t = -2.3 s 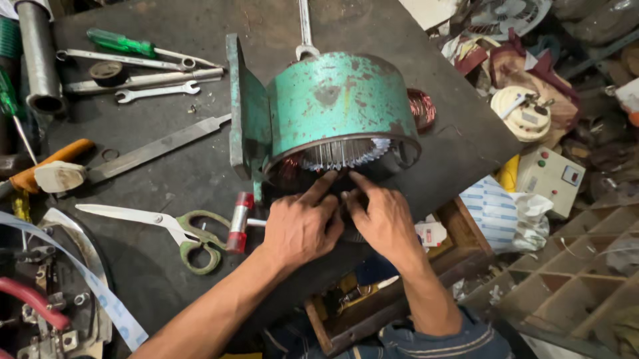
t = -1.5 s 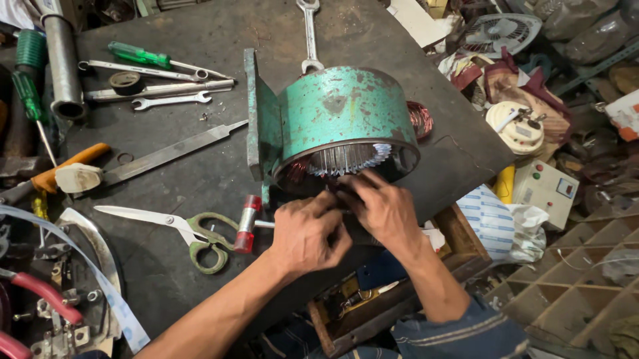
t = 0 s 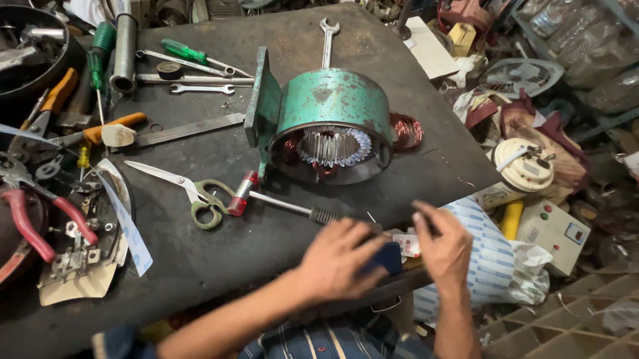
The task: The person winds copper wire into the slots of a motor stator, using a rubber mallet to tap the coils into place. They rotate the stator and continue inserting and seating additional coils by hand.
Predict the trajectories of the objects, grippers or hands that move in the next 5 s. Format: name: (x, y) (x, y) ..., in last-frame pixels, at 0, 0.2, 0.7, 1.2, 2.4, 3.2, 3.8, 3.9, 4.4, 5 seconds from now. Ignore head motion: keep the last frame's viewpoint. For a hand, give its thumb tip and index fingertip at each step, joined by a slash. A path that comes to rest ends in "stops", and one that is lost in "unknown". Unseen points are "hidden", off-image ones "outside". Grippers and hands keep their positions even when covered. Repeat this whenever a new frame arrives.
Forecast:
green motor stator: (327, 124) (327, 124) (327, 124) (327, 124) (317, 125) (296, 134) (280, 137) (281, 138) (284, 142) (288, 143)
red-headed mallet: (295, 208) (295, 208) (295, 208) (295, 208) (295, 208) (295, 208) (461, 241) (434, 220) (385, 214) (395, 205)
left hand: (381, 275)/(383, 236) (470, 350)/(463, 262) (535, 324)/(601, 316) outside (320, 58)/outside (269, 169)/(279, 161) (248, 178)/(262, 173) (248, 178)/(265, 174) (255, 189)/(267, 175) (257, 196)/(270, 177)
right hand: (417, 213)/(417, 201) (444, 148)/(443, 135) (502, 121)/(506, 118) (621, 56)/(625, 43) (305, 208)/(344, 164) (327, 252)/(330, 209) (448, 310)/(436, 272) (428, 285)/(425, 252) (387, 264)/(395, 228) (387, 259)/(396, 225)

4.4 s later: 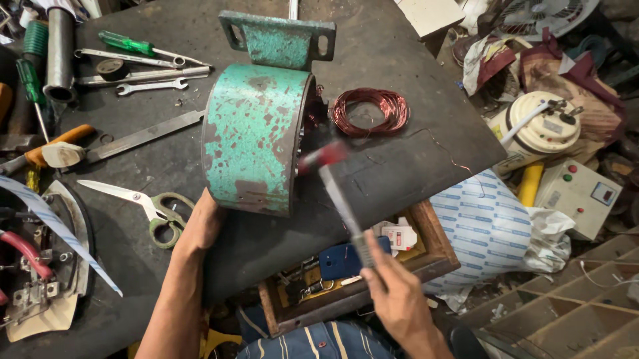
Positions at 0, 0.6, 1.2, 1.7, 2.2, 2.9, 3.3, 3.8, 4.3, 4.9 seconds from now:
red-headed mallet: (351, 224) (367, 209) (371, 206) (356, 212) (363, 219) (374, 214) (358, 210) (355, 214) (353, 223) (358, 224)
left hand: (227, 191)/(241, 172) (232, 198)/(244, 176) (229, 199)/(241, 174) (229, 196)/(239, 172) (229, 199)/(238, 173) (228, 200)/(238, 175) (226, 204)/(238, 178) (228, 198)/(237, 174) (225, 194)/(239, 177) (220, 178)/(236, 168)
right hand: (370, 266)/(376, 226) (372, 258)/(381, 220) (375, 254)/(383, 218) (371, 253)/(372, 219) (377, 266)/(383, 229) (376, 262)/(386, 228) (368, 255)/(375, 219) (369, 252)/(367, 219) (373, 257)/(367, 227) (369, 261)/(361, 234)

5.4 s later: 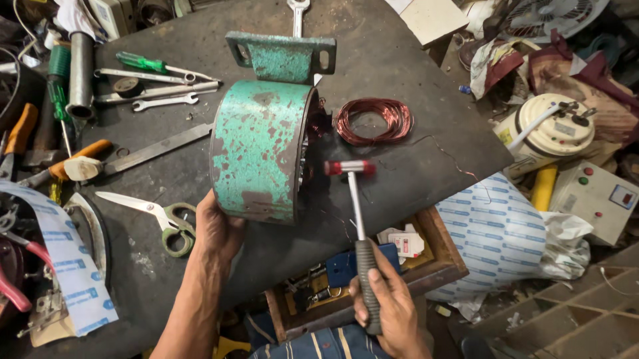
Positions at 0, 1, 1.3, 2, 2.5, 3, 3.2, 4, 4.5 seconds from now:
green motor stator: (265, 144) (262, 142) (263, 141) (269, 139) (262, 138) (248, 127) (246, 124) (243, 138) (260, 147)
red-headed mallet: (360, 235) (355, 238) (364, 235) (358, 226) (411, 206) (460, 174) (452, 171) (458, 179) (458, 179)
copper wire coil bundle: (374, 122) (374, 122) (374, 122) (374, 122) (374, 122) (374, 122) (374, 122) (374, 122) (361, 120)
left hand: (223, 184)/(237, 178) (229, 185)/(239, 188) (222, 191)/(240, 178) (219, 191)/(239, 176) (216, 191)/(234, 182) (180, 166)/(206, 140) (178, 157)/(204, 137) (207, 130)/(218, 125) (221, 139)/(233, 135)
right hand: (373, 273)/(364, 245) (368, 271)/(363, 242) (373, 271)/(374, 238) (367, 266)/(372, 226) (416, 246)/(432, 214) (463, 215)/(477, 183) (453, 208)/(467, 176) (439, 220)/(444, 201) (380, 109)/(379, 97)

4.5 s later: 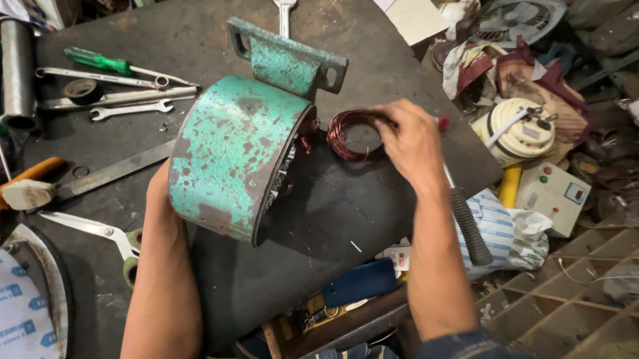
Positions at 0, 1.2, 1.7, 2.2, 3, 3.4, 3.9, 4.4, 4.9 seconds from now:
green motor stator: (240, 153) (239, 141) (244, 142) (245, 144) (248, 178) stops
copper wire coil bundle: (359, 134) (361, 135) (362, 133) (365, 134) (365, 143) (372, 156) (370, 171) (348, 165) (348, 146)
left hand: (196, 146)/(209, 140) (197, 128)/(201, 106) (205, 121)/(218, 117) (213, 119)/(216, 100) (294, 187)/(268, 126) (376, 188)/(341, 111) (384, 208)/(349, 111) (344, 186)/(298, 88) (361, 174)/(333, 43)
right hand: (378, 122)/(377, 109) (376, 140)/(372, 126) (396, 135)/(390, 130) (407, 142)/(399, 136) (406, 131)/(392, 125) (401, 136)/(388, 132) (383, 146)/(372, 138) (344, 226)/(357, 159) (326, 170)/(337, 150)

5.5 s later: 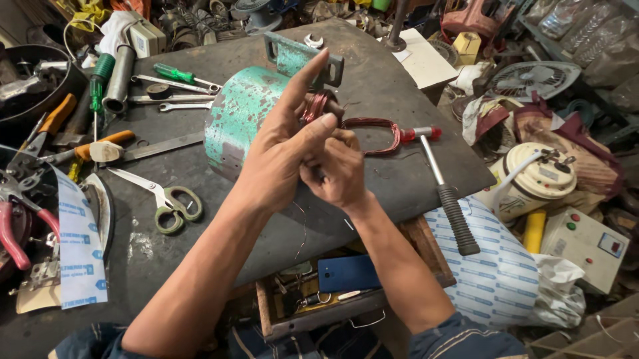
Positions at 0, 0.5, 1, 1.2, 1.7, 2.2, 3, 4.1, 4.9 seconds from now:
copper wire coil bundle: (319, 118) (304, 126) (285, 146) (277, 151) (276, 162) (269, 155) (284, 142) (295, 131) (306, 146)
left hand: (331, 122)/(318, 57) (310, 150)/(290, 74) (266, 137)/(269, 105) (251, 140)/(265, 117) (237, 140)/(256, 120) (230, 135)/(248, 114) (265, 129)/(255, 86) (270, 119)/(273, 84) (288, 122)/(321, 134)
right hand: (295, 159)/(309, 160) (291, 167)/(299, 157) (268, 186)/(275, 177) (276, 189)/(285, 173) (280, 194)/(292, 159) (268, 204)/(274, 180) (283, 194)/(288, 173) (293, 175)/(292, 158) (304, 176)/(315, 168)

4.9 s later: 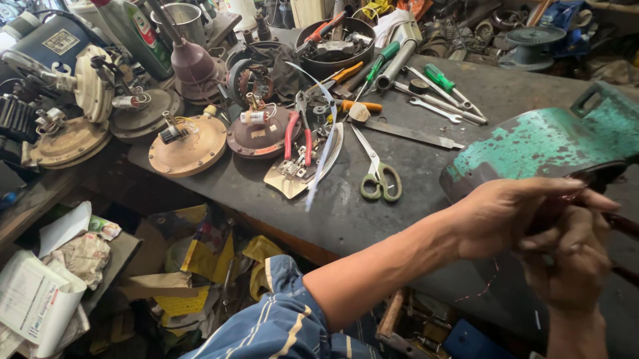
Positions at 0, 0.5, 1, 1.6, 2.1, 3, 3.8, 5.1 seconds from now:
copper wire coil bundle: (554, 211) (565, 221) (554, 210) (564, 202) (578, 190) (572, 193) (582, 210) (570, 215)
left hand: (567, 180)/(603, 214) (574, 183)/(612, 203) (556, 177)/(593, 203) (558, 172)/(585, 193) (604, 203)/(610, 138) (611, 166)/(622, 111) (610, 167)/outside (573, 171)/(608, 199)
right hand: (517, 235)/(534, 235) (507, 234)/(554, 212) (496, 234)/(536, 221) (501, 236)/(513, 225) (516, 234)/(521, 215) (513, 227)/(519, 206) (540, 232)/(576, 187) (604, 230)/(611, 205)

